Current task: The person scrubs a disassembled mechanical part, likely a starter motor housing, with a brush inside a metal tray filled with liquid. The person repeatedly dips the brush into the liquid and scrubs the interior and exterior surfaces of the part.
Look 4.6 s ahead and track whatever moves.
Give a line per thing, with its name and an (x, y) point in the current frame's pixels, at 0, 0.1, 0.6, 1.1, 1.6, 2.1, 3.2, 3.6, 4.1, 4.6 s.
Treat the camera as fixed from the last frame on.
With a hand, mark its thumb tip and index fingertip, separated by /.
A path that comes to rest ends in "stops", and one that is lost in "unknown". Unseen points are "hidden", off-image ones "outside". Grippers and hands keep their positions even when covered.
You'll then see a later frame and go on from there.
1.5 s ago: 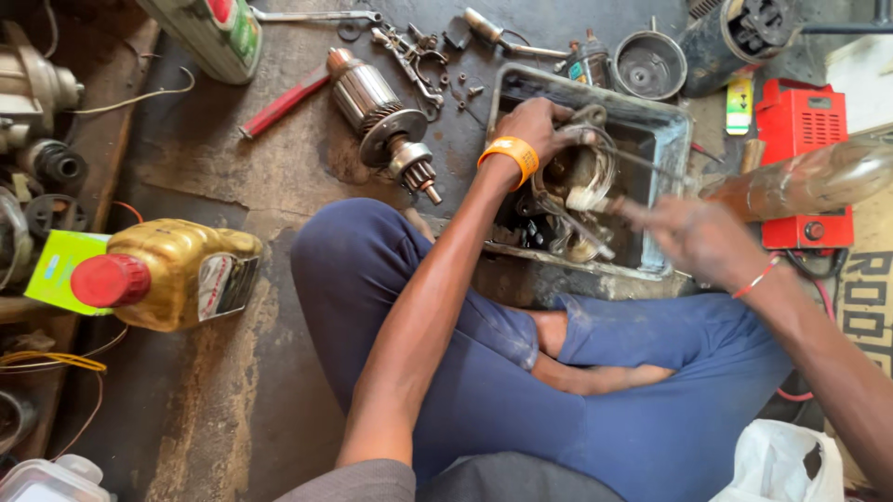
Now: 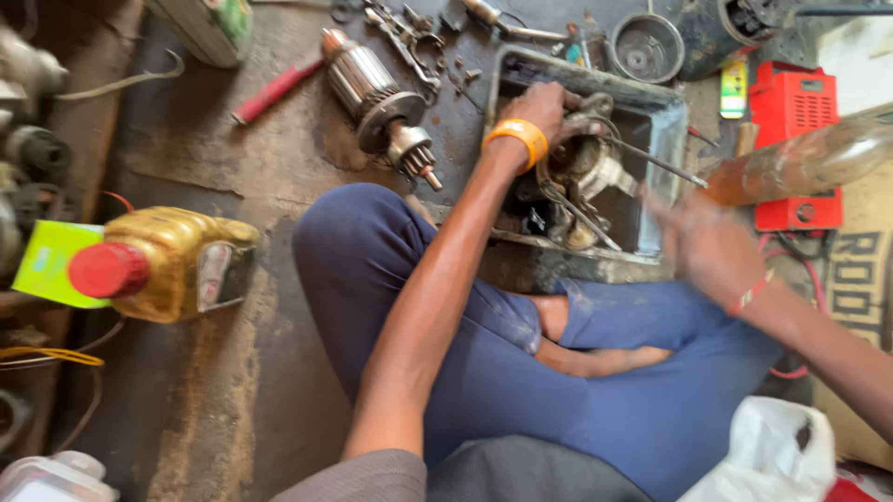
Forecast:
metal starter motor housing with long bolts: (572, 165) (574, 165) (580, 171) (575, 165) (563, 140) (594, 137) (589, 135) (590, 140) (577, 152) (569, 160)
toothbrush-style scrubbing brush: (635, 188) (633, 193) (637, 182) (618, 235) (678, 248) (650, 228) (616, 201) (621, 199) (677, 194) (639, 175)
left hand: (598, 129)/(573, 108) (597, 129)/(574, 111) (599, 130)/(573, 103) (592, 138)/(579, 98) (583, 201)/(524, 169) (582, 185)/(543, 113) (565, 155)/(543, 130) (563, 155)/(542, 134) (527, 132)/(524, 136) (524, 130)/(517, 137)
right hand: (672, 225)/(642, 189) (666, 229)/(637, 192) (662, 231)/(643, 194) (630, 251)/(620, 230) (684, 280)/(683, 255) (665, 252)/(660, 231) (632, 226)/(624, 200) (625, 216)/(622, 201) (678, 228)/(671, 213) (661, 220)/(649, 209)

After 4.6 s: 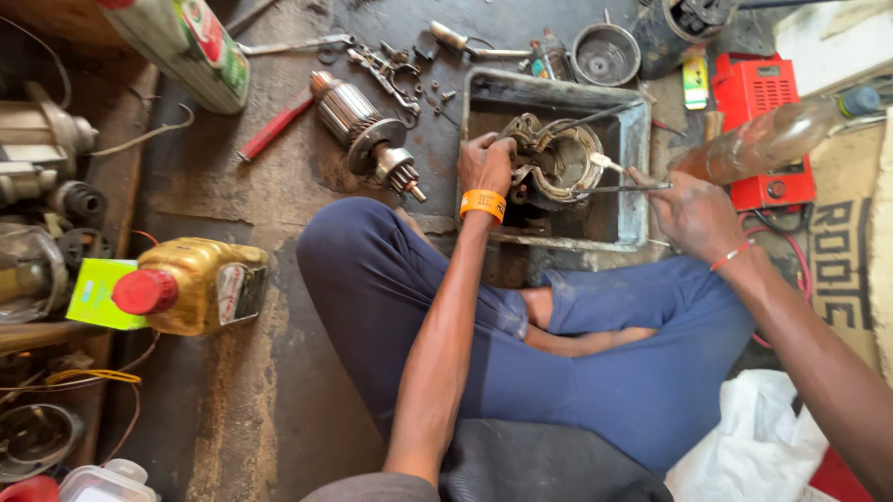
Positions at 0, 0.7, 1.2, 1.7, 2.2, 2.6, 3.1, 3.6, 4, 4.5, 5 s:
metal starter motor housing with long bolts: (555, 163) (567, 173) (565, 177) (557, 170) (564, 157) (560, 144) (559, 149) (543, 171) (543, 171) (550, 173) (538, 166)
toothbrush-style scrubbing brush: (622, 170) (635, 166) (628, 171) (633, 207) (628, 211) (633, 211) (593, 221) (604, 214) (614, 212) stops
left hand: (509, 140)/(504, 147) (532, 147)/(522, 134) (537, 147)/(519, 130) (514, 142)/(508, 135) (505, 158)/(503, 141) (512, 158)/(511, 151) (519, 151)/(495, 158) (514, 162)/(493, 168) (461, 136)/(446, 121) (545, 143)/(546, 123) (519, 123)/(532, 113)
right hand: (648, 210)/(635, 201) (682, 196)/(644, 174) (674, 197)/(651, 182) (663, 227)/(653, 216) (636, 237)/(629, 215) (644, 236)/(634, 216) (610, 231)/(600, 218) (614, 234)/(608, 217) (622, 234)/(615, 216) (632, 231)/(628, 215) (625, 233)/(618, 217)

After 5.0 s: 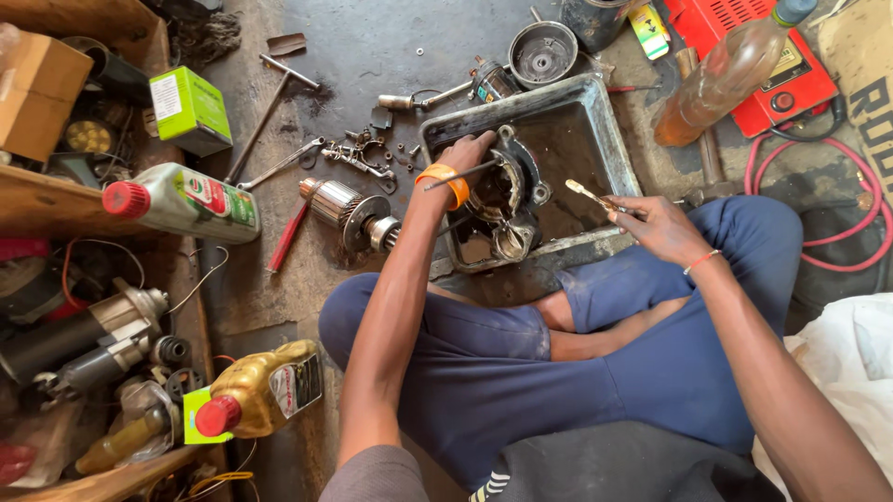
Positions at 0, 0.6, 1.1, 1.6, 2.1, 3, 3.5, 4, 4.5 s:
metal starter motor housing with long bolts: (507, 188) (510, 183) (500, 178) (500, 185) (493, 191) (485, 182) (481, 186) (486, 193) (485, 192)
toothbrush-style scrubbing brush: (597, 199) (572, 198) (509, 204) (519, 176) (522, 200) (510, 203) (511, 215) (516, 238) (499, 198)
left hand: (479, 157)/(489, 143) (497, 171)/(469, 141) (500, 159)/(472, 143) (510, 148)/(477, 129) (504, 144)/(482, 145) (478, 144)/(467, 133) (483, 146)/(469, 131) (492, 154)/(469, 139) (473, 138)/(465, 137)
right hand: (609, 220)/(602, 206) (587, 203)/(577, 190) (524, 214)/(513, 201) (531, 192)/(526, 188) (537, 198)/(527, 194) (537, 226)/(519, 205) (534, 238)/(524, 223) (546, 253)/(529, 243) (518, 209)/(505, 194)

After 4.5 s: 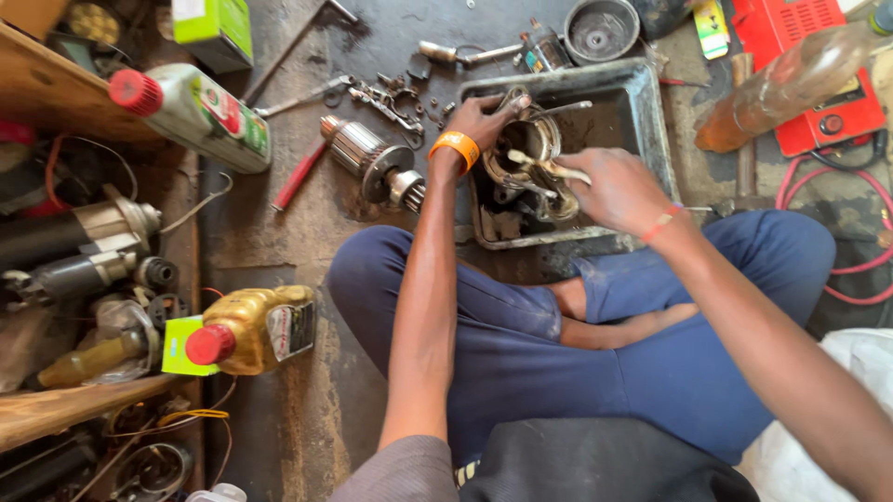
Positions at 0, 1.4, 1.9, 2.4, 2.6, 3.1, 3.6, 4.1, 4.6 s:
metal starter motor housing with long bolts: (525, 160) (557, 123) (538, 128) (536, 151) (532, 143) (530, 139) (525, 142) (526, 134) (528, 136)
toothbrush-style scrubbing brush: (547, 166) (649, 180) (621, 225) (536, 185) (540, 171) hidden hidden hidden (527, 160)
left hand: (522, 100)/(509, 99) (517, 99)/(490, 112) (505, 143)/(493, 139) (503, 179)/(498, 167) (498, 177)/(498, 165) (499, 181)/(495, 170) (495, 179)/(490, 170) (506, 177)/(515, 177) (497, 168)/(502, 163)
right hand: (567, 180)/(554, 163) (663, 196)/(652, 177) (637, 249)/(630, 223) (545, 207)/(539, 203) (550, 203)/(545, 191) (527, 186)/(515, 180) (521, 177)/(520, 176) (519, 178)/(512, 192) (536, 181)/(538, 179)

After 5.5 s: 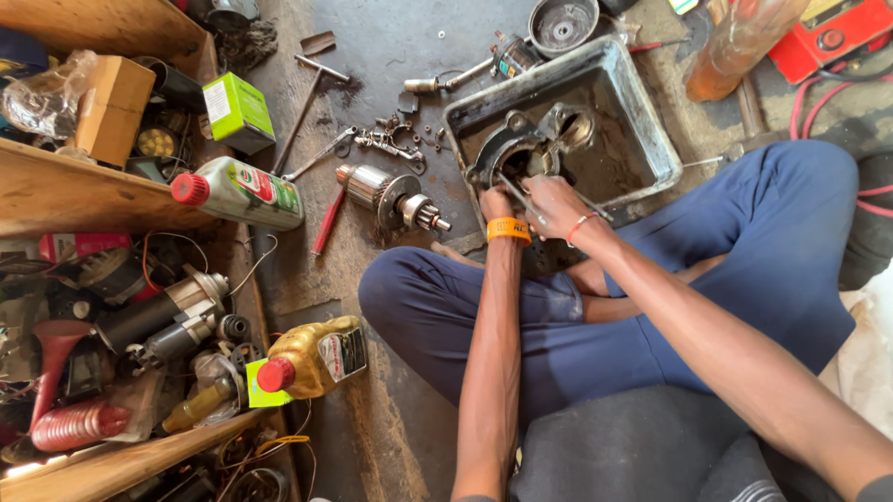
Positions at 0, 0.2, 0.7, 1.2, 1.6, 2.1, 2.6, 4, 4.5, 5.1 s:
metal starter motor housing with long bolts: (525, 148) (526, 149) (530, 150) (528, 150) (529, 146) (514, 141) (514, 137) (568, 144) (560, 151) (585, 141)
toothbrush-style scrubbing brush: (522, 181) (521, 181) (519, 181) (517, 180) (573, 173) (662, 162) (585, 180) (576, 188) (589, 187) (583, 195)
left hand: (509, 183)/(514, 182) (510, 181)/(501, 179) (514, 186)/(494, 176) (509, 181)/(500, 182) (513, 186)/(516, 189) (507, 172)/(506, 171) (516, 176)/(517, 175) (552, 176)/(511, 168) (553, 177)/(511, 162) (598, 104)/(575, 78)
right hand: (534, 209)/(536, 205) (540, 209)/(536, 213) (546, 204)/(530, 200) (536, 201)/(532, 201) (527, 201)/(523, 196) (682, 186)/(665, 182) (602, 192)/(588, 176) (602, 202)/(578, 183) (616, 207)/(591, 180) (598, 212)/(571, 188)

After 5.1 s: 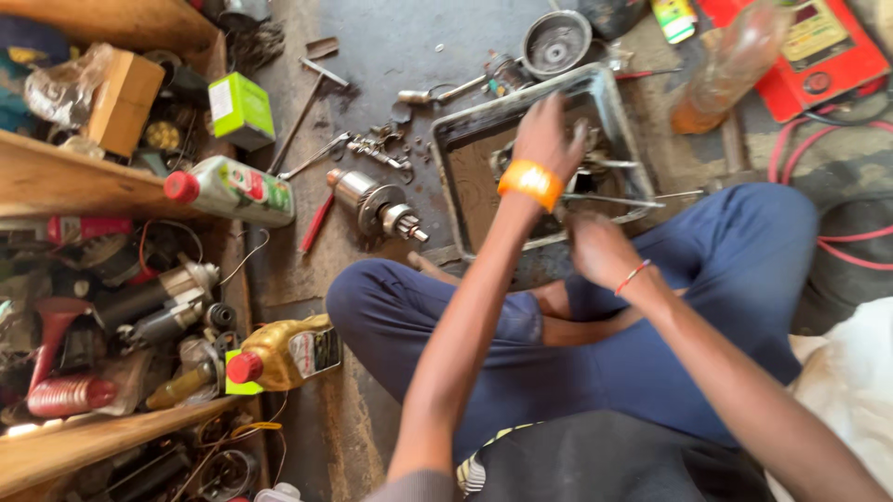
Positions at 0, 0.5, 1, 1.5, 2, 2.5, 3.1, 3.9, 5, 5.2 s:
metal starter motor housing with long bolts: (569, 160) (566, 175) (511, 187) (521, 202) (526, 201) (519, 193) (532, 175) (565, 178) (537, 154) (530, 154)
toothbrush-style scrubbing brush: (562, 212) (594, 244) (644, 218) (600, 183) (547, 208) (534, 184) (665, 183) (734, 213) (711, 221) (643, 218)
left hand: (583, 127)/(563, 100) (585, 138)/(591, 129) (449, 183)/(449, 158) (477, 206)/(478, 185) (481, 199)/(479, 178) (473, 191)/(467, 174) (484, 143)/(486, 152) (578, 99)/(561, 92) (551, 190)/(520, 156) (542, 180)/(510, 163)
right hand: (575, 230)/(551, 204) (607, 269)/(591, 240) (662, 244)/(639, 223) (621, 197)/(606, 180) (562, 225)/(562, 222) (552, 207)/(552, 207) (696, 213)/(677, 186) (761, 242)/(738, 219) (734, 249)/(716, 224) (667, 239)/(654, 221)

